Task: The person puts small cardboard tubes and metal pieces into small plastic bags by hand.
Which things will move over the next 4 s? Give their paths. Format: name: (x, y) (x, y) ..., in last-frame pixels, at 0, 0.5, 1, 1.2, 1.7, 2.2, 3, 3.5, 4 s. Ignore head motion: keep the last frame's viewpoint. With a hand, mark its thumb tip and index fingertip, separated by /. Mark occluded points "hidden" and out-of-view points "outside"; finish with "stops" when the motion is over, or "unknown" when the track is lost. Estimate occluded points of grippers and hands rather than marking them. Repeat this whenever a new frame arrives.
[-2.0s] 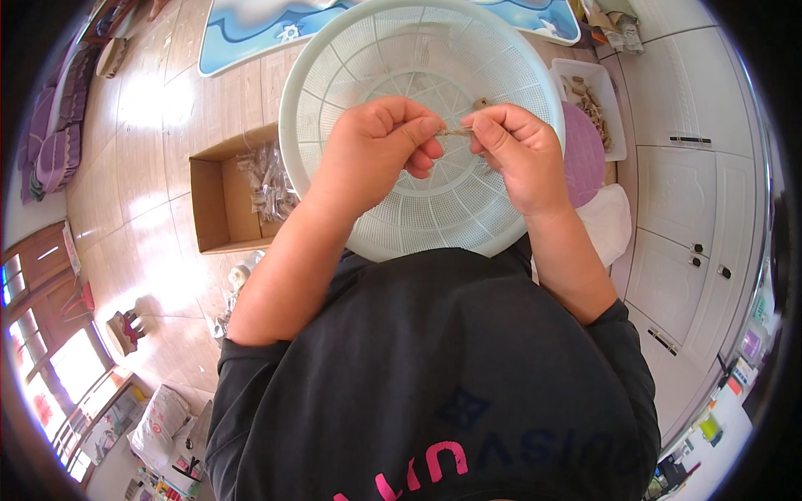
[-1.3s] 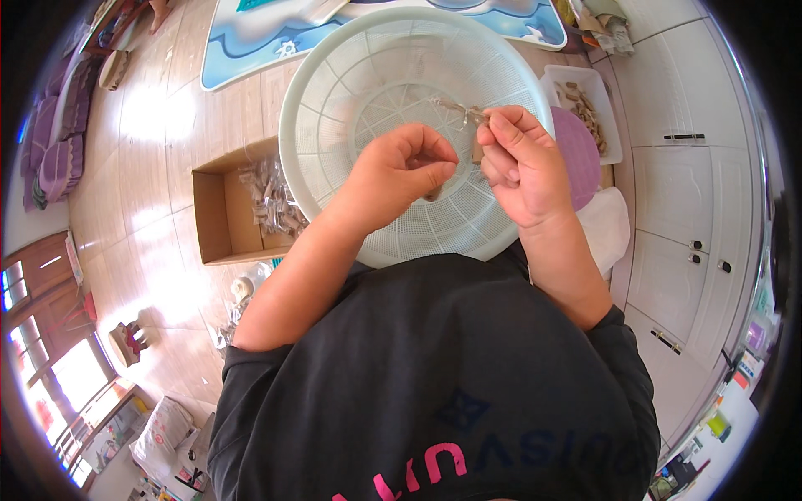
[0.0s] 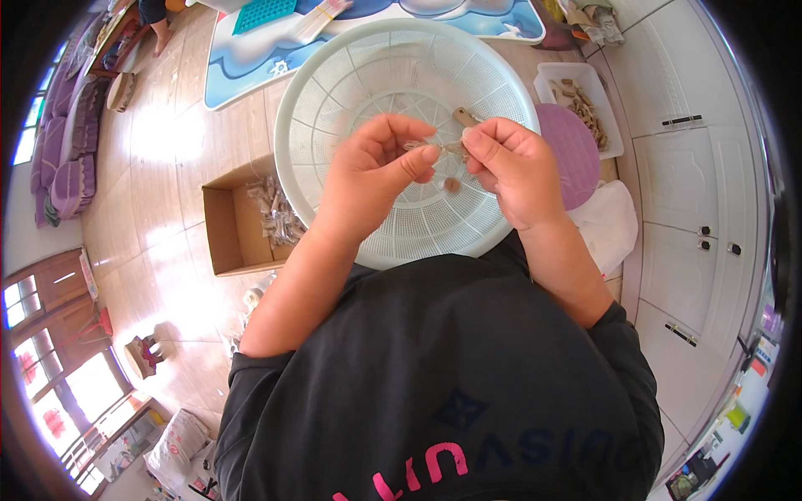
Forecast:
small cardboard tube: (452, 185) (463, 180) (459, 183) (455, 165) (439, 156) (461, 136) (465, 146) (470, 92) (434, 155)
thin metal piece: (435, 147) (445, 120) (451, 146) (440, 132) (436, 186) (447, 153) (456, 159) (432, 98) (433, 172)
small clear plastic bag: hidden hidden hidden hidden hidden hidden (276, 45) (396, 144) (400, 162)
left hand: (431, 142)/(429, 145) (460, 186)/(446, 124) (436, 148)/(433, 133) (471, 181)/(458, 138) (422, 144)/(425, 148) (305, 49)/(282, 40) (254, 57)/(251, 55) (374, 140)/(371, 145) (415, 168)/(414, 156)
right hand: (473, 139)/(467, 140) (483, 120)/(478, 146) (475, 135)/(465, 138) (486, 128)/(473, 130) (461, 168)/(456, 154) (469, 142)/(467, 130) (472, 145)/(471, 139) (480, 107)/(489, 77) (451, 159)/(443, 141)

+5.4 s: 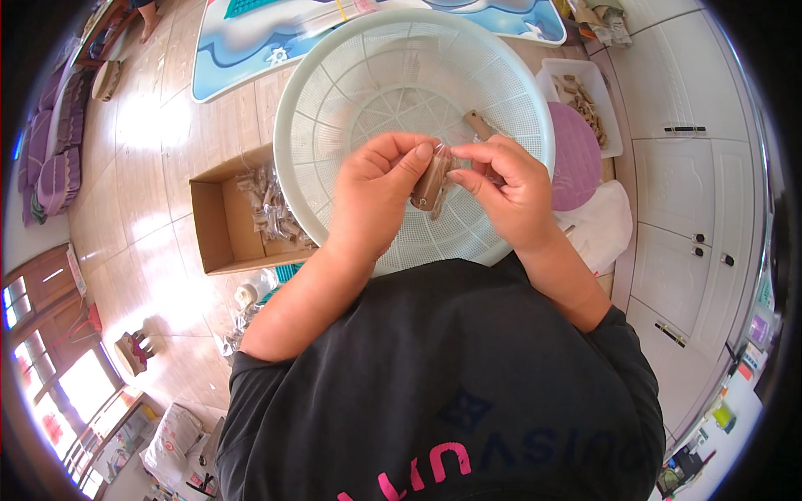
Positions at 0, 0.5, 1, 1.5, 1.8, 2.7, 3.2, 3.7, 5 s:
small cardboard tube: (430, 179) (435, 190) (431, 181) (434, 187) (439, 190) (350, 127) hidden hidden hidden
thin metal piece: (441, 198) (450, 198) (447, 177) (451, 183) (456, 194) hidden hidden hidden hidden
small clear plastic bag: (432, 179) (440, 186) (438, 174) (440, 181) (443, 188) (350, 123) hidden hidden hidden
small cardboard tube: (477, 154) (477, 154) (477, 154) (477, 154) (477, 154) (477, 154) (459, 149) (449, 151) (429, 154)
thin metal piece: hidden hidden (489, 172) (489, 172) (489, 172) (489, 172) hidden hidden (460, 117)
left hand: (427, 147)/(435, 143) (435, 153)/(445, 145) (429, 156)/(439, 146) (416, 152)/(422, 143) (414, 153)/(423, 147) (300, 119)/(310, 117) (253, 174)/(241, 174) (407, 129)/(393, 106) (433, 167)/(433, 149)
right hand: (458, 173)/(462, 155) (454, 154)/(455, 140) (524, 97)/(509, 104) (467, 154)/(464, 151) (470, 154)/(467, 158) (490, 119)/(487, 126) (465, 166)/(480, 164) (474, 159)/(457, 174) (484, 120)/(493, 125)

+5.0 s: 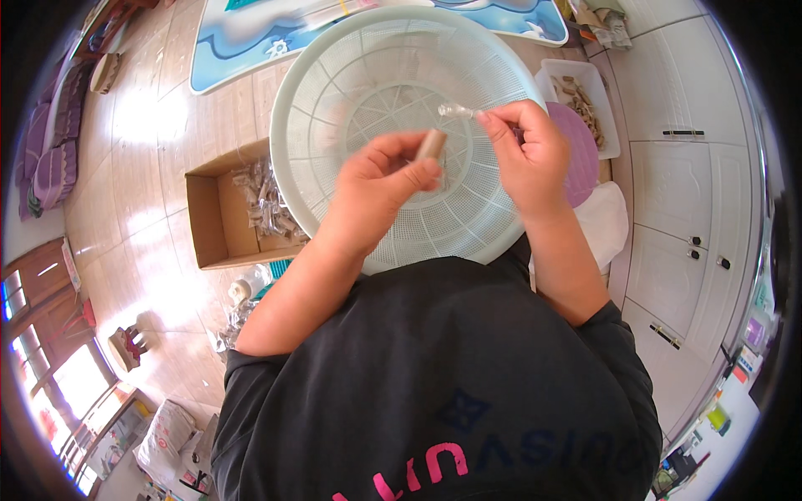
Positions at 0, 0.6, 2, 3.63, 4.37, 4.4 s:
small cardboard tube: (429, 149) (436, 143) (465, 131) (433, 154) (424, 163) (426, 157)
thin metal piece: (460, 113) (447, 159) (458, 148) (431, 175) (441, 173) (444, 161)
small clear plastic bag: hidden hidden (322, 6) (411, 160) (429, 160) (430, 155)
left hand: (432, 161)/(432, 144) (426, 154)/(423, 129) (314, 20)/(298, 14) (424, 160)/(427, 155) (415, 131)/(428, 132) (411, 129)/(424, 130)
right hand: (484, 116)/(493, 121) (464, 152)/(462, 126) (487, 125)/(474, 116) (449, 160)/(440, 134) (456, 146)/(458, 136) (462, 140)/(464, 133)

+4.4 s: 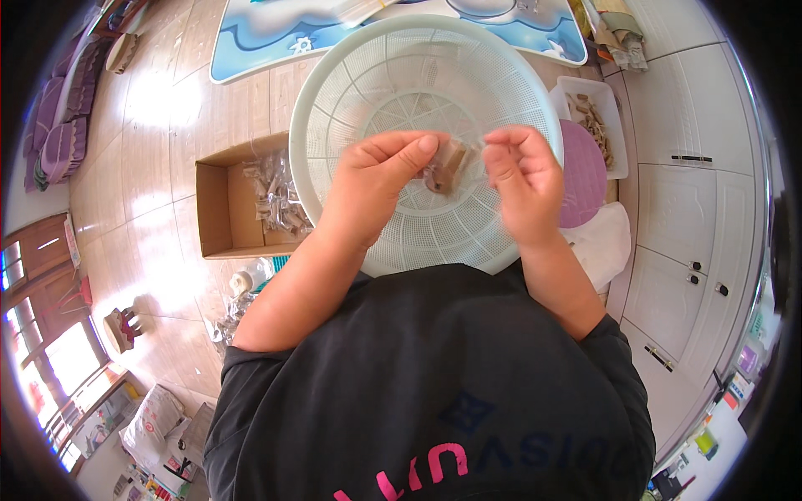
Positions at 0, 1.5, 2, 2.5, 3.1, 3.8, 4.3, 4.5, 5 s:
small cardboard tube: (445, 167) (444, 183) (443, 186) (439, 191) (237, 120) hidden hidden hidden hidden
thin metal piece: (461, 172) (461, 185) (458, 190) (455, 192) hidden hidden hidden hidden hidden
small clear plastic bag: (449, 165) (454, 173) (449, 183) (447, 185) (242, 114) hidden hidden hidden hidden
small cardboard tube: (417, 159) (417, 159) (417, 159) (417, 159) (417, 159) (409, 150) (400, 129) (399, 129) (418, 146)
thin metal piece: (459, 181) (459, 181) (459, 181) (459, 181) (459, 181) (465, 158) (470, 139) (473, 133) (437, 185)
left hand: (433, 138)/(444, 139) (430, 153)/(440, 150) (427, 153)/(436, 149) (417, 160)/(433, 158) (206, 126)/(212, 121) (340, 141)/(326, 102) (397, 144)/(386, 115) (397, 148)/(385, 118) (401, 144)/(405, 136)
right hand: (481, 153)/(483, 146) (547, 123)/(533, 127) (478, 158)/(471, 155) (484, 154)/(468, 158) (487, 149)/(489, 150) (432, 164)/(434, 154) (487, 154)/(470, 161) (488, 154)/(476, 159) (471, 178)/(467, 178)

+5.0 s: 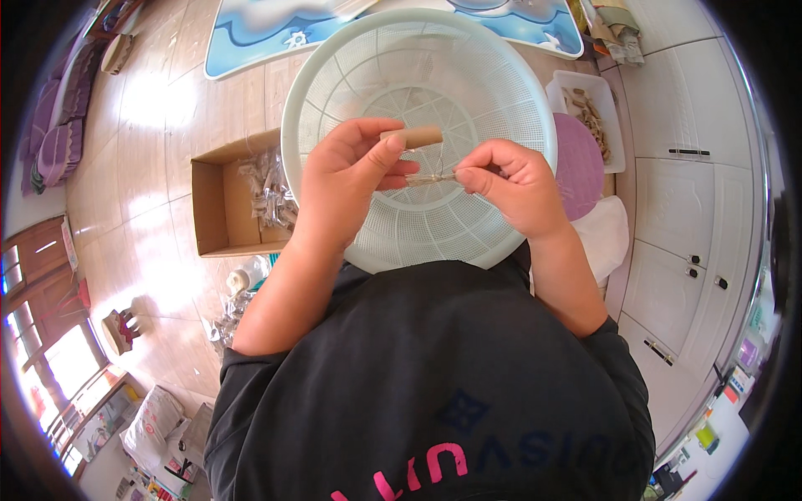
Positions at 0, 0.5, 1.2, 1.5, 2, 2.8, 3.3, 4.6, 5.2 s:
small cardboard tube: (412, 138) (425, 150) (437, 150) (451, 148) (444, 142) (455, 147) (478, 126) (451, 155) (447, 160)
thin metal piece: (432, 178) (430, 172) (430, 170) (445, 164) (437, 158) (445, 158) (469, 136) (453, 171) (452, 177)
small clear plastic bag: hidden hidden hidden hidden hidden hidden (346, 1) (418, 152) (426, 171)
left hand: (395, 136)/(399, 128) (411, 147)/(415, 136) (405, 141)/(425, 139) (413, 161)/(419, 165) (407, 168)/(420, 125) (426, 171)/(431, 133) (335, 11)/(316, 9) (429, 175)/(425, 157) (437, 169)/(440, 154)
right hand: (467, 170)/(463, 170) (449, 175)/(454, 170) (453, 158)/(454, 135) (469, 158)/(470, 135) (458, 151)/(464, 134) (471, 151)/(471, 139) (498, 133)/(496, 119) (484, 163)/(480, 143) (474, 155)/(480, 148)

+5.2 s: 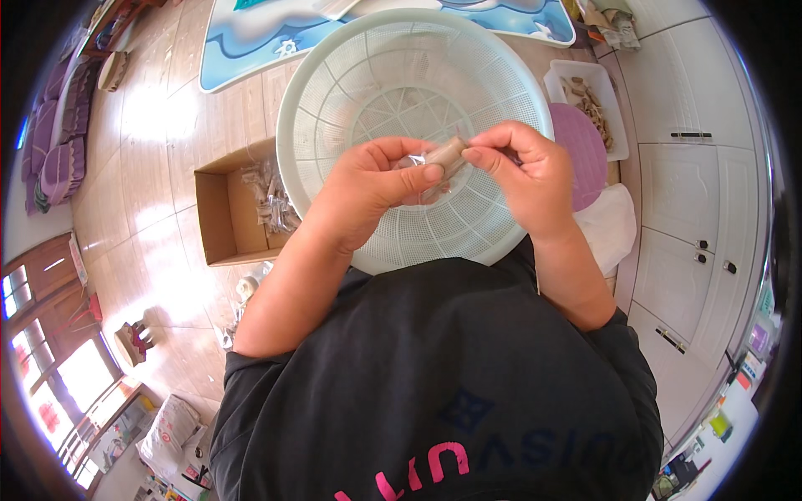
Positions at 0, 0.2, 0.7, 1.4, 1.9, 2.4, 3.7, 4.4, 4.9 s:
small cardboard tube: (444, 158) (428, 161) (430, 178) (449, 191) (442, 183) (440, 184) (296, 150) hidden hidden
thin metal piece: (449, 175) (445, 180) (436, 192) (448, 187) (457, 183) (454, 187) hidden hidden hidden
small clear plastic bag: (424, 170) (429, 163) (434, 176) (450, 185) (445, 174) (443, 179) (292, 143) hidden hidden
left hand: (434, 168)/(437, 152) (429, 160)/(436, 144) (429, 145)/(446, 140) (450, 163)/(459, 154) (429, 149)/(438, 140) (426, 152)/(432, 144) (252, 141)/(251, 127) (247, 156)/(268, 142) (273, 140)/(279, 130)
right hand: (470, 152)/(476, 144) (465, 170)/(467, 151) (458, 165)/(454, 150) (447, 146)/(451, 138) (496, 130)/(482, 134) (469, 148)/(463, 147) (510, 133)/(497, 141) (518, 301)/(520, 303) (532, 273)/(533, 275)

